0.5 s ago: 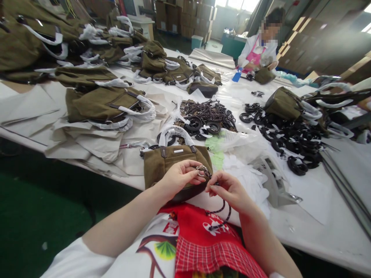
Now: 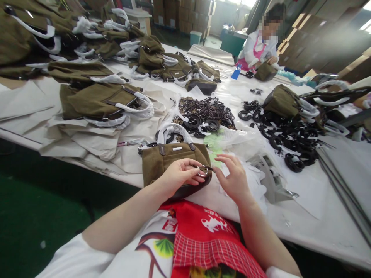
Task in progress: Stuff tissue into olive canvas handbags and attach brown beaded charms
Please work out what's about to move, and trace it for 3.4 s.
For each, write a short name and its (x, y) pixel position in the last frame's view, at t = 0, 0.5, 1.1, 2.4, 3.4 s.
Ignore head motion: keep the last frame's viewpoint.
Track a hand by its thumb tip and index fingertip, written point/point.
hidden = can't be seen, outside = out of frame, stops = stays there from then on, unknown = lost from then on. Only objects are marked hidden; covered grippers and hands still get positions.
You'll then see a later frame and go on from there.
olive canvas handbag: (173, 168) (171, 168) (172, 173) (173, 175) (178, 176)
brown beaded cord with metal ring: (208, 171) (205, 169) (213, 163) (205, 183) (200, 184)
left hand: (204, 170)/(200, 167) (208, 171)/(200, 169) (214, 158)/(209, 164) (190, 138)/(193, 140) (191, 147)/(184, 152)
right hand: (217, 169)/(215, 165) (208, 173)/(205, 172) (217, 157)/(214, 168) (197, 155)/(196, 159) (191, 151)/(189, 154)

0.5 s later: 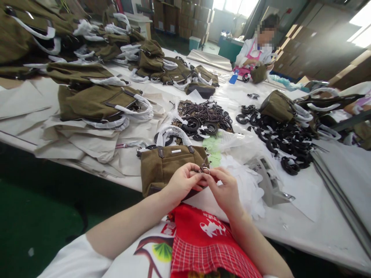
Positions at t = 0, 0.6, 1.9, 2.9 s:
olive canvas handbag: (171, 170) (173, 175) (172, 177) (177, 178)
brown beaded cord with metal ring: (205, 171) (213, 165) (204, 185) (199, 186)
left hand: (208, 173)/(200, 171) (214, 160)/(209, 166) (190, 140)/(192, 142) (190, 149)/(184, 154)
right hand: (207, 175)/(204, 174) (217, 159)/(213, 170) (196, 157)/(196, 161) (190, 153)/(189, 156)

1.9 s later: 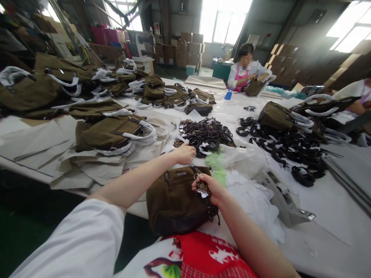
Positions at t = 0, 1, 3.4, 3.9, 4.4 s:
olive canvas handbag: (109, 133) (109, 133) (109, 133) (102, 131) (140, 122)
left hand: (192, 159)/(195, 161) (192, 170)/(187, 174) (124, 169)/(123, 162) (119, 138)/(113, 134) (114, 104)/(119, 104)
right hand: (199, 177)/(199, 181) (193, 173)/(192, 176) (212, 191)/(209, 190) unknown

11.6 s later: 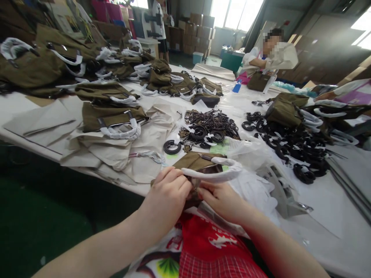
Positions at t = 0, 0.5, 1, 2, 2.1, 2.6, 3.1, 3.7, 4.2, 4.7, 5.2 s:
olive canvas handbag: (194, 178) (206, 182) (187, 209) (192, 206) (192, 206) (191, 208) (193, 203) (199, 198) (210, 189) (208, 185) (194, 189)
small white tissue piece: hidden hidden hidden hidden hidden (245, 168) (254, 166) (233, 175) (235, 185) hidden hidden
left hand: (188, 190)/(191, 195) (195, 193)/(194, 197) unknown
right hand: (200, 189)/(200, 199) (199, 193)/(202, 203) (198, 183)/(195, 180) (245, 174)/(240, 167) (247, 175)/(241, 169) (250, 170)/(246, 169) (261, 168)/(260, 170) (238, 174)/(234, 174) (240, 189)/(235, 192) (286, 165)/(282, 161) (227, 172)/(219, 162)

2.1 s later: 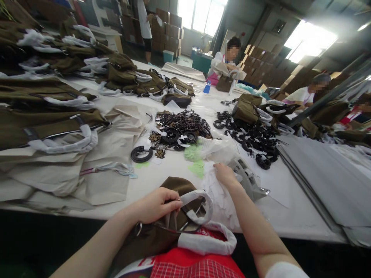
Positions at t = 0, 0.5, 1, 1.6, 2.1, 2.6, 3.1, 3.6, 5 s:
olive canvas handbag: (162, 220) (161, 223) (163, 217) (169, 209) (182, 196) (179, 192) (159, 205) (154, 206) (152, 203)
small white tissue piece: hidden (217, 166) (225, 163) (205, 175) (206, 186) hidden hidden hidden hidden
thin white tissue strip: hidden hidden hidden hidden hidden hidden hidden (202, 150) (181, 196)
left hand: (184, 203)/(176, 214) (182, 204)/(176, 215) (183, 204)/(176, 214) (194, 201)/(191, 207) (207, 197)/(208, 199) (204, 192)/(201, 199) (172, 225)/(167, 236) (177, 225)/(174, 235) (179, 198)/(179, 208)
right hand: (220, 171)/(215, 167) (222, 167)/(219, 166) (230, 164)/(230, 166) (209, 174)/(207, 175) (211, 190)/(207, 193) (246, 161)/(242, 158) (200, 174)/(192, 164) (204, 159)/(207, 163) (184, 188)/(184, 192)

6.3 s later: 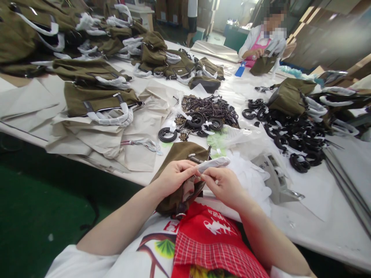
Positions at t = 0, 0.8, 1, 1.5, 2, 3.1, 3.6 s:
thin white tissue strip: (198, 175) (203, 193) (202, 192) (195, 187) (192, 187) (199, 184) (198, 186)
left hand: (200, 169)/(201, 177) (199, 179)/(200, 187) (199, 180)/(199, 187) (198, 178)/(197, 186) (198, 178)/(197, 183) (194, 183)/(198, 184) (191, 187)/(200, 189)
right hand: (203, 177)/(206, 186) (204, 198)/(198, 189) (202, 199)/(199, 191) (201, 197)/(194, 190) (201, 199)/(190, 194) (208, 184)/(204, 187) (202, 190)/(198, 190)

